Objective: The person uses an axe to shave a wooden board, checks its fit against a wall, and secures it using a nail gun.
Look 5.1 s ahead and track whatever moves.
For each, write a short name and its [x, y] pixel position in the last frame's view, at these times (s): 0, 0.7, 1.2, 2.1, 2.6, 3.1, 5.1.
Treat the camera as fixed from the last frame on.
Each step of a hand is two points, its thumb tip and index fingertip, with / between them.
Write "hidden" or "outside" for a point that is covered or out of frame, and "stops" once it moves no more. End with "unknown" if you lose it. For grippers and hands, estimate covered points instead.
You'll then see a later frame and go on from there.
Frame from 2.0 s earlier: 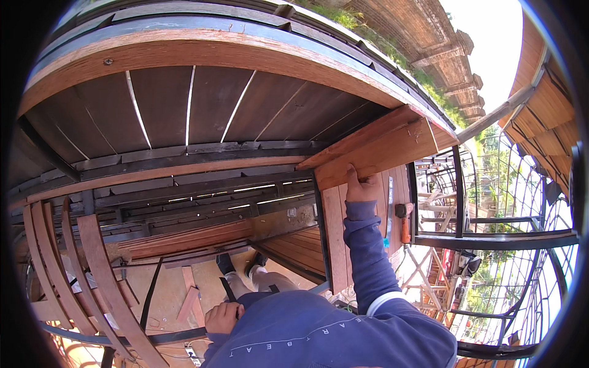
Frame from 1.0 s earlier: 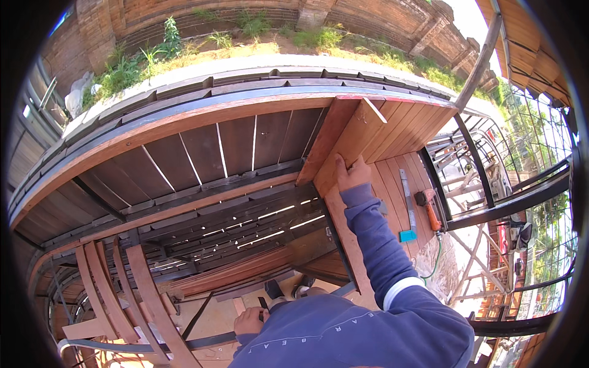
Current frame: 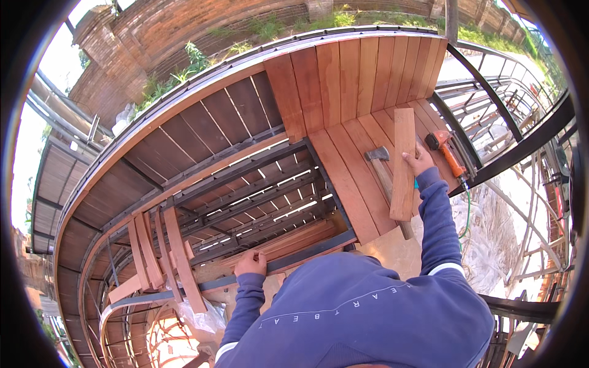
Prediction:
light tan wooden board: [403, 164] [389, 163] stops
steel try square with teal handle: [415, 147] [415, 147] [420, 146] [239, 136] [266, 120] [267, 117] [264, 115]
left hand: [261, 253]/[258, 256] [251, 259]/[250, 259] [253, 251]/[253, 252] [273, 166]/[266, 160] [279, 155]/[272, 154] stops
right hand: [402, 154]/[405, 140] [395, 157]/[399, 148] [421, 164]/[426, 157] [335, 169]/[341, 155] stops

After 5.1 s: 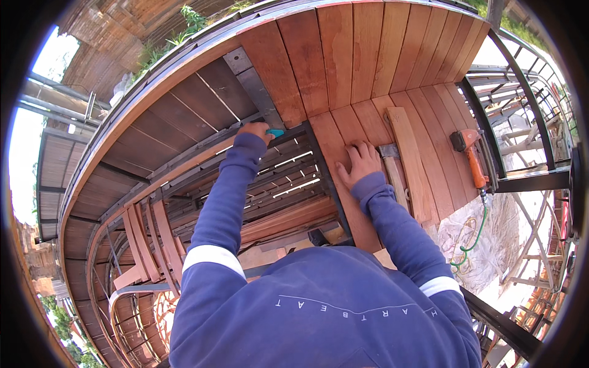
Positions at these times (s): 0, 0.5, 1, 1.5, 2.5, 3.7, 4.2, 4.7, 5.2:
steel try square with teal handle: [256, 92] [254, 92] [251, 90] [250, 89] [259, 89] [424, 130] [424, 119] [428, 133] [430, 144]
left hand: [273, 137]/[266, 131] [273, 136]/[265, 132] [271, 136]/[264, 131] [271, 136]/[263, 131] [274, 136]/[268, 130] [322, 230]/[318, 229] [309, 241]/[307, 240] [225, 257]/[221, 253] [156, 247]/[149, 250]
right hand: [342, 164]/[350, 146] [342, 163]/[349, 147] [341, 164]/[350, 148] [341, 164]/[350, 147] [343, 163]/[351, 147] [432, 150]/[430, 144] [432, 142]/[436, 135] [429, 156]/[433, 145] [300, 237]/[304, 229]

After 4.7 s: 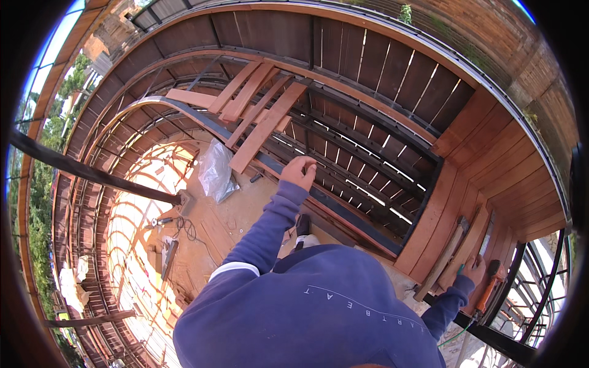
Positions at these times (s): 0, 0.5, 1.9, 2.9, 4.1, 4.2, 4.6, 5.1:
reddish wooden board: [247, 91] [252, 88] [347, 69] [439, 109] [409, 157] [410, 141] [411, 124] [437, 107]
left hand: [311, 167]/[309, 162] [247, 108]/[236, 104] [351, 97]/[352, 87] [432, 123]/[433, 116] [400, 151]/[405, 122] [398, 155]/[397, 113] [398, 140]/[405, 125] [428, 116]/[432, 108]
right hand: [472, 255]/[479, 253] [364, 215]/[371, 213] [373, 226]/[377, 224] [372, 229]/[376, 232] stops

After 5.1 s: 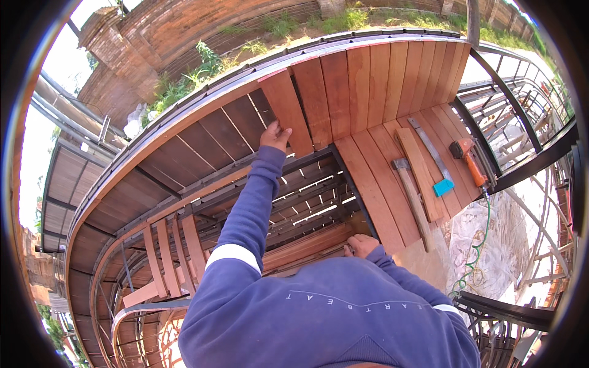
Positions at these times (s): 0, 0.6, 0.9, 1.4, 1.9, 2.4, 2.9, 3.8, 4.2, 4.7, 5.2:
reddish wooden board: [288, 113] [293, 112] [293, 112] [316, 134] [191, 249] [161, 262] [170, 259] [177, 258] [183, 259] stops
brown wooden board: [154, 261] [154, 261] [154, 261] [154, 261] [154, 261] [154, 261] [154, 261] [154, 261] [154, 261] [158, 254] [140, 272]
left hand: [289, 129]/[286, 118] [298, 137]/[296, 129] [301, 140]/[298, 134] [324, 175]/[319, 164] [208, 267]/[195, 258] [165, 272]/[161, 271] [168, 269]/[166, 267] [177, 266]/[177, 267] [185, 263]/[185, 265] [168, 275]/[163, 283] [123, 287]/[126, 292]
right hand: [347, 248]/[352, 245] [347, 249]/[352, 246] [347, 249]/[353, 246] [352, 241]/[358, 237] [352, 240]/[357, 237] [348, 242]/[354, 239] [347, 241]/[354, 239] [356, 234]/[360, 232] [358, 230]/[362, 228] [360, 234]/[364, 232] [347, 241]/[354, 238]

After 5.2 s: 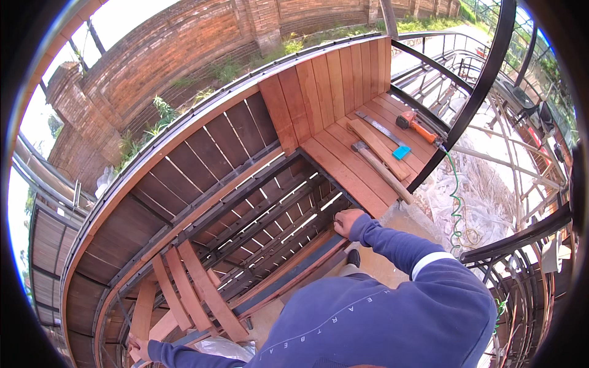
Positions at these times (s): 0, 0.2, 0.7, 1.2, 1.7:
brown wooden board: [142, 317] [132, 317] [270, 211] [244, 141] [250, 135]
left hand: [127, 335]/[132, 342] [105, 326]/[102, 333] [266, 203]/[252, 188] [260, 146]/[253, 145] [263, 139]/[256, 139]
right hand: [334, 225]/[339, 222] [331, 227]/[333, 220] [318, 226]/[310, 217] [355, 201]/[355, 183] [355, 203]/[355, 185]

